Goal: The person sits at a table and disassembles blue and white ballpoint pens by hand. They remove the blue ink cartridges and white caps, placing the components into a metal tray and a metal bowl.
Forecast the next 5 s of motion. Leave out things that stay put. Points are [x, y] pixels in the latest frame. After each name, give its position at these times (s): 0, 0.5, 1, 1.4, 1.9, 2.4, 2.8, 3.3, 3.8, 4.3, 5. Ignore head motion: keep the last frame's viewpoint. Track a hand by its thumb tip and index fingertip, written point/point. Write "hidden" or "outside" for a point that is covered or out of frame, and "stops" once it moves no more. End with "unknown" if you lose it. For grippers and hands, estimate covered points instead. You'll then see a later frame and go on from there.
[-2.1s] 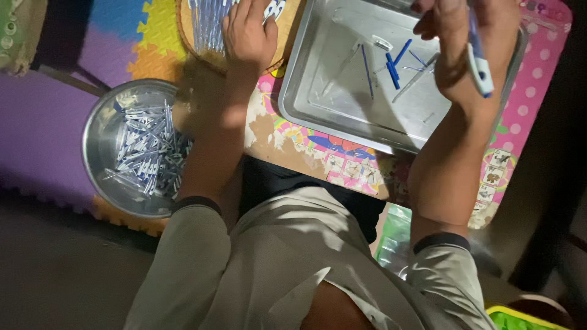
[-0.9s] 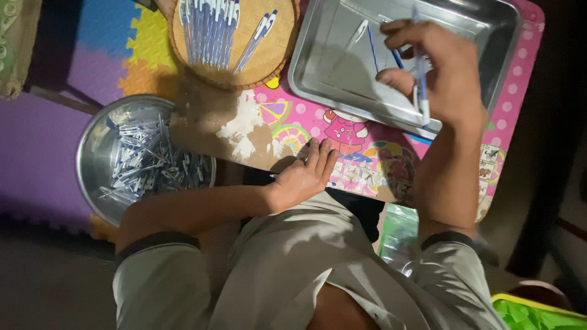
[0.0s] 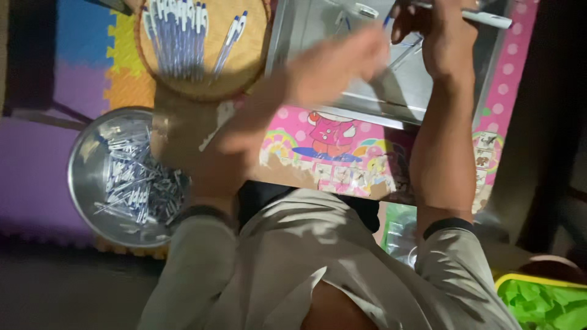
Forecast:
blue and white ballpoint pen: [463, 14] [493, 40] [435, 30] [422, 81] [400, 110] [418, 79] [418, 95] [508, 173] [504, 175] [517, 143] [359, 121]
blue and white ballpoint pen: [378, 32] [358, 26] [360, 17] [351, 76] [344, 92] [332, 56] [231, 95] [142, 129] [139, 125] hidden hidden
rectangular metal tray: [385, 50] [385, 50] [385, 50] [385, 50] [385, 50] [385, 50] [385, 50] [385, 50] [385, 50] [385, 50] [394, 40]
pink Hello Kitty table: [338, 119] [338, 119] [338, 119] [338, 119] [338, 119] [338, 119] [338, 119] [334, 119] [334, 114] [333, 108] [333, 108]
left hand: [367, 62]/[374, 67] [368, 15]/[369, 8] outside [367, 41]/[376, 37] [352, 57]/[360, 54] [353, 16]/[360, 13] [299, 9]/[306, 6] [156, 122]/[159, 132] [157, 118]/[141, 143] [180, 61]/[184, 75] outside/[328, 8]
right hand: outside/[404, 10] [442, 18]/[454, 7] [390, 6]/[402, 3] [379, 58]/[387, 64] [364, 92]/[371, 92] [378, 51]/[384, 56] [396, 57]/[382, 56] [492, 152]/[502, 151] [490, 150]/[500, 154] [523, 93]/[524, 83] [358, 104]/[348, 111]

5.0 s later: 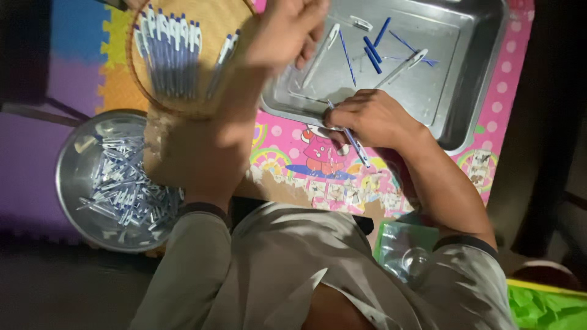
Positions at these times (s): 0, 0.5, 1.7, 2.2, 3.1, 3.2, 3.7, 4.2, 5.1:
blue and white ballpoint pen: [351, 139] [428, 69] [392, 76] [388, 75] [374, 85] [372, 86] [367, 91] [358, 96] [398, 77]
blue and white ballpoint pen: hidden [330, 52] [337, 61] [321, 55] [329, 58] [330, 56] [331, 53] [331, 56] [339, 65]
rectangular metal tray: [385, 62] [370, 53] stops
left hand: outside/[320, 30] [340, 20]/[352, 9] [347, 21]/[358, 10] [337, 33]/[345, 24] [335, 22]/[353, 14] [336, 22]/[350, 19] [337, 24]/[355, 22] [341, 25]/[353, 21] [353, 52]/[361, 46]
right hand: [351, 122]/[341, 130] [412, 32]/[383, 24] [360, 53]/[368, 58] [357, 50]/[364, 52] [346, 65]/[354, 65] [345, 67]/[352, 65] [340, 69]/[346, 65] [339, 70]/[342, 69] [381, 40]/[373, 47]

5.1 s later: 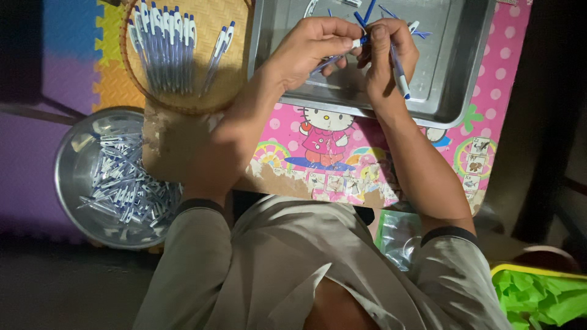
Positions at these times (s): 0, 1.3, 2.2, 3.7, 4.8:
blue and white ballpoint pen: [398, 66] [348, 102] [382, 62] [393, 47] [384, 74]
blue and white ballpoint pen: [338, 56] [319, 60] hidden [310, 16] [310, 16]
blue and white ballpoint pen: [219, 57] [219, 57] [219, 57] [231, 48] [331, 44]
short blue pen plunger: [363, 40] hidden hidden [333, 56] [333, 56]
left hand: [352, 42]/[360, 36] [317, 44]/[325, 60] [330, 63]/[330, 63] [221, 20]/[224, 21] [344, 12]/outside
right hand: [380, 28]/[372, 37] [324, 72]/[321, 67] [363, 33]/[369, 25] [366, 21]/[364, 32] [352, 51]/[360, 50]

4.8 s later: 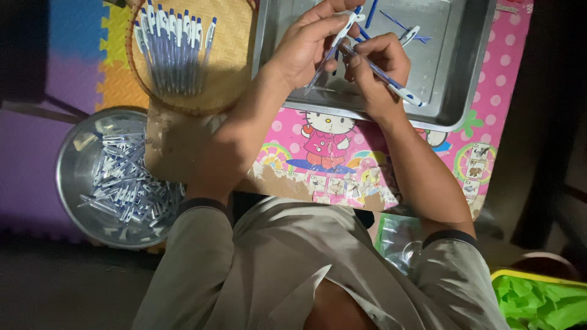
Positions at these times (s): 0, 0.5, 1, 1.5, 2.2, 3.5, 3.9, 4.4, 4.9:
blue and white ballpoint pen: [385, 78] [377, 80] [366, 86] [363, 90] [403, 68] [380, 78] [423, 59] [454, 63] [444, 44]
blue and white ballpoint pen: [334, 48] [334, 50] [331, 51] [335, 49] [339, 65] [321, 60] [304, 56] [319, 47] [333, 23]
thin blue ink cartridge: hidden hidden hidden hidden hidden [348, 49] [362, 36] [398, 32] [413, 47]
left hand: [347, 17]/[361, 5] [348, 19]/[365, 9] [348, 15]/[363, 14] [352, 17]/[363, 17] [364, 40]/[357, 48] [339, 46]/[342, 56] [320, 36]/[328, 44] [333, 52]/[334, 56] [336, 42]/[363, 1]
right hand: [354, 56]/[362, 54] [347, 58]/[356, 58] [343, 63]/[345, 62] [342, 64]/[347, 61] [372, 37]/[370, 48] [349, 50]/[353, 41] [407, 25]/[417, 20] [449, 5]/[457, 10] [439, 2]/[433, 11]

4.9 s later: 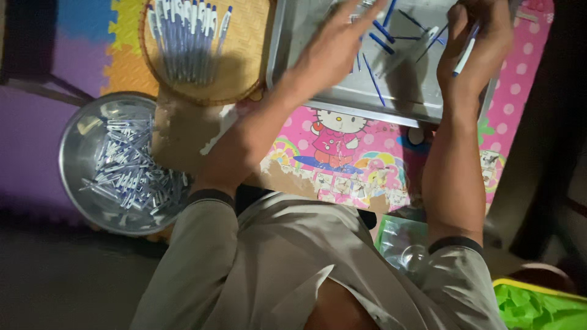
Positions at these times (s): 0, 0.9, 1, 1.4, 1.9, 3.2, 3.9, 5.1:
blue and white ballpoint pen: [467, 48] [462, 57] [457, 64] [399, 79] [386, 85] [415, 68] [408, 68] [463, 53]
blue and white ballpoint pen: [353, 18] [332, 44] stops
blue and white ballpoint pen: [220, 41] [268, 21] [299, 26] [346, 45] [356, 45] [354, 58] [359, 45] [329, 59]
left hand: [352, 39]/outside [271, 9]/[282, 12] [293, 21]/[306, 23] [360, 10]/[366, 3] [367, 16]/[379, 3] [378, 37]/[370, 25] [370, 34]/[374, 28] [347, 44]/[364, 47]
right hand: [466, 4]/[458, 13] [450, 15]/[418, 16] [436, 25]/[407, 19] [370, 57]/[384, 51] [364, 61]/[374, 62] [384, 39]/[380, 41] [384, 34]/[377, 35] [449, 12]/[434, 24]

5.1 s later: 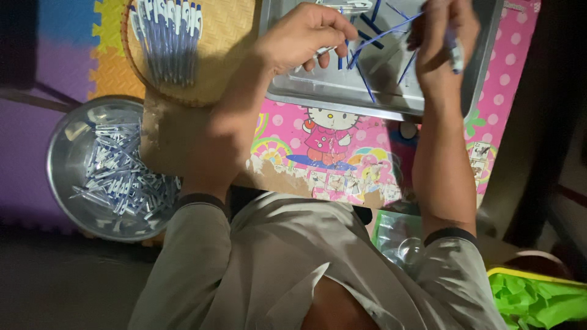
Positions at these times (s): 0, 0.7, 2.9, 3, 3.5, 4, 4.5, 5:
blue and white ballpoint pen: [452, 44] [427, 46] [432, 55] [428, 61] [385, 84] [381, 83] [380, 86] [375, 88]
blue and white ballpoint pen: [316, 55] [319, 63] [352, 34] [352, 34] hidden hidden hidden hidden
blue and white ballpoint pen: [196, 41] [196, 41] [231, 18] [277, 5] [342, 43] [345, 47] [346, 46] [350, 40]
left hand: [335, 38]/[352, 41] [340, 31]/[359, 27] [233, 1]/[242, 8] [270, 11]/outside outside [361, 2]/[372, 1] [362, 3]/[374, 2] [363, 1]/outside
right hand: [436, 2]/[422, 15] [410, 14]/[421, 8] [408, 27]/[390, 11] [407, 35]/[382, 16] [356, 56]/[369, 58] [354, 58]/[365, 56] stops

